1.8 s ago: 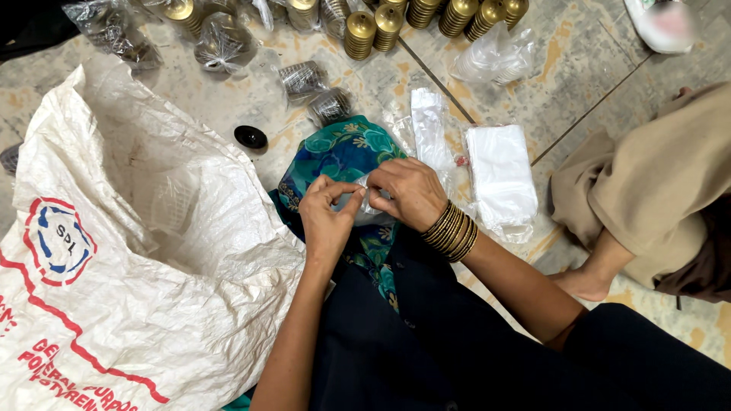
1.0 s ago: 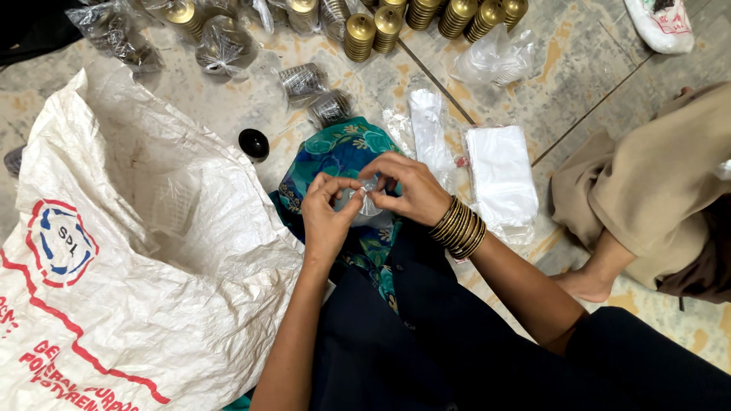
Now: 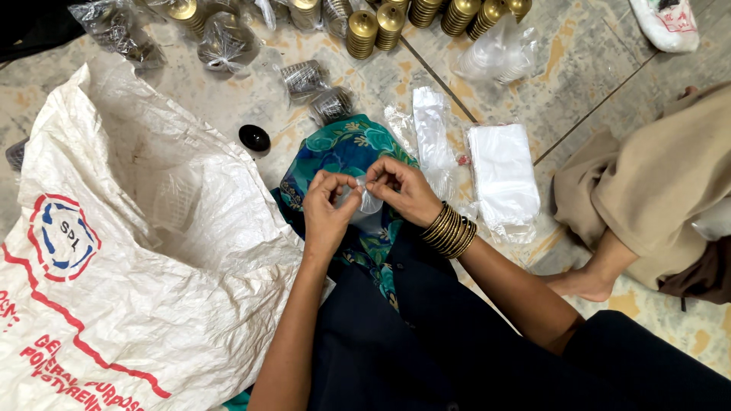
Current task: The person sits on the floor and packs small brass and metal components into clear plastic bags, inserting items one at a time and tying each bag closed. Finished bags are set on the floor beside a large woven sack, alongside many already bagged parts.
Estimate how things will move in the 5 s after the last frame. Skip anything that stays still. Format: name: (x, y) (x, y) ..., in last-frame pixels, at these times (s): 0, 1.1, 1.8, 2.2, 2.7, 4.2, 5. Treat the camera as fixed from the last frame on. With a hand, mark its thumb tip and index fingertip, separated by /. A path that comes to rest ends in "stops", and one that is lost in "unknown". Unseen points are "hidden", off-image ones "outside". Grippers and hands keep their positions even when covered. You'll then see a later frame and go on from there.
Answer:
small bag of clear plastic parts: (365, 201) (363, 202) (355, 178) (355, 186) (376, 208) (369, 205) (374, 203)
left hand: (359, 190)/(354, 186) (362, 191)/(354, 181) (349, 187)/(341, 182) (345, 189)/(339, 187) (367, 199)/(370, 193) (359, 190)/(359, 191) (371, 195)/(368, 187)
right hand: (368, 188)/(369, 184) (367, 184)/(367, 180) (381, 180)/(376, 175) (379, 190)/(377, 184) (377, 188)/(375, 185) (374, 200)/(374, 189) (385, 195)/(391, 186)

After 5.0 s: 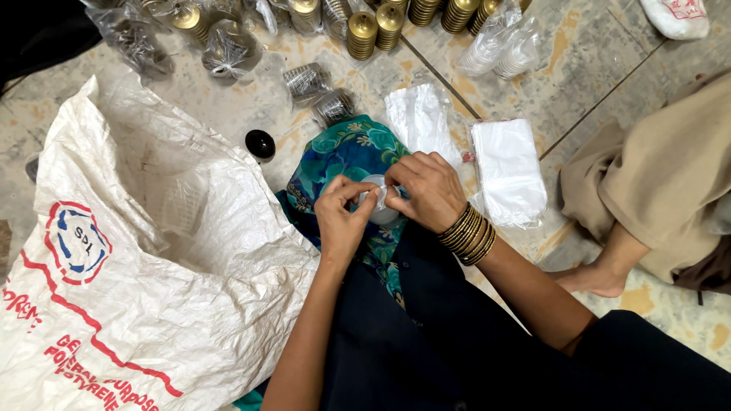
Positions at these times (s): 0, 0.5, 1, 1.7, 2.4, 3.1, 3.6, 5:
small bag of clear plastic parts: (488, 45) (488, 45) (488, 45) (503, 55) (438, 167) (391, 201) (386, 203) (372, 184)
left hand: (374, 194)/(371, 186) (366, 194)/(364, 189) (303, 207)/(313, 195) (317, 243)/(324, 237) (381, 190)/(379, 160) (366, 196)/(366, 192) (369, 197)/(367, 196) (354, 199)/(356, 176)
right hand: (389, 194)/(394, 184) (386, 213)/(380, 171) (282, 216)/(282, 192) (474, 67)/(473, 57) (441, 150)/(425, 140) (389, 189)/(373, 173) (391, 206)/(384, 196) (402, 180)/(392, 170)

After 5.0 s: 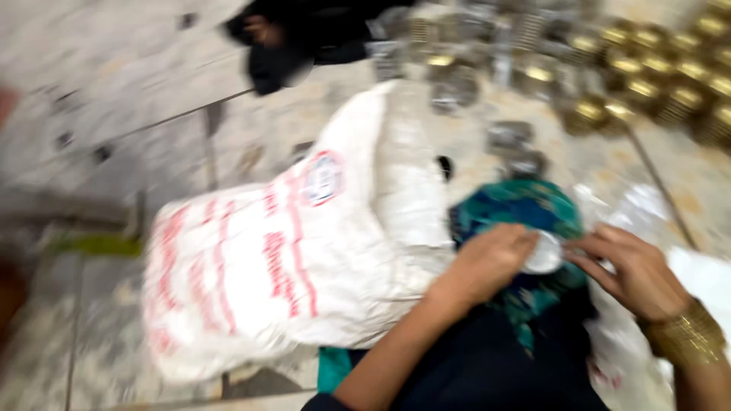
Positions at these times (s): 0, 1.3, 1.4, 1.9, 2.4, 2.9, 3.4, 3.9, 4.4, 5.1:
small bag of clear plastic parts: (543, 251) (567, 164) (525, 231) (538, 199) (576, 172) (555, 195) (527, 268) (522, 286) (548, 294) (542, 277)
left hand: (519, 255)/(532, 237) (514, 208)/(514, 207) (508, 202)/(503, 206) (511, 224)/(504, 223) (512, 219)/(506, 219) (502, 233)/(502, 229) (498, 223)/(491, 230) (518, 253)/(525, 253) (526, 263)/(528, 261) (520, 254)/(517, 251)
right hand: (572, 263)/(566, 248) (592, 227)/(583, 226) (587, 229)/(578, 228) (592, 227)/(595, 222) (580, 233)/(585, 232) (582, 254)/(587, 255) (573, 258)/(578, 256) (538, 275)/(541, 269) (544, 259)/(543, 255) (537, 261)/(539, 241)

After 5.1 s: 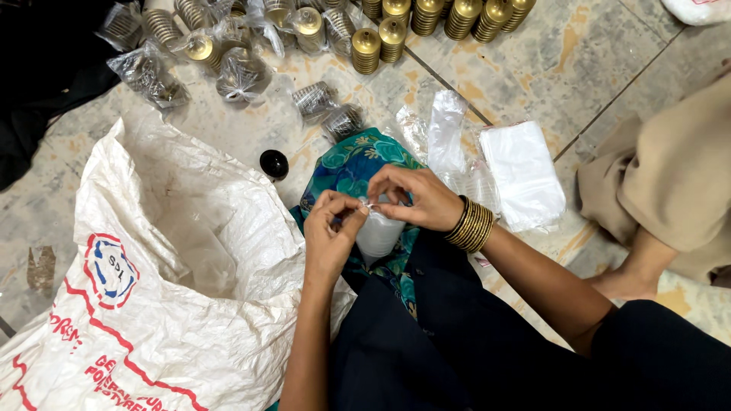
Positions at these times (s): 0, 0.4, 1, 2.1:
small bag of clear plastic parts: (378, 232) (377, 218) (369, 213) (385, 230)
right hand: (380, 211)/(372, 192) (376, 216)/(371, 202) (378, 219)/(376, 201) (389, 220)/(382, 213)

